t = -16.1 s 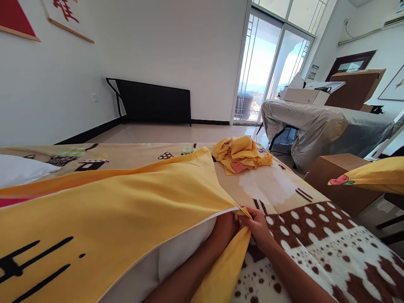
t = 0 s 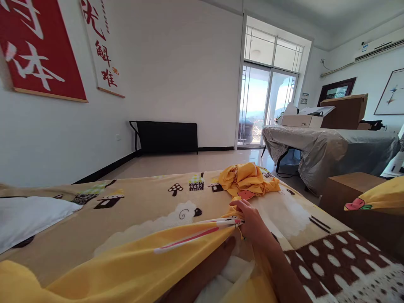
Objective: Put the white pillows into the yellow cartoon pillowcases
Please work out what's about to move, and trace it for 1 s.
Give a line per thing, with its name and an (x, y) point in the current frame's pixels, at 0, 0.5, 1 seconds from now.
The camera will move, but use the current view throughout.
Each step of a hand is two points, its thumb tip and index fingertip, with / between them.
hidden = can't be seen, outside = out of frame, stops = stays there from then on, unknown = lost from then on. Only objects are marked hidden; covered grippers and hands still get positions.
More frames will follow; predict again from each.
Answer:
right hand: (242, 226)/(229, 210) (238, 230)/(229, 228) (241, 229)/(229, 223)

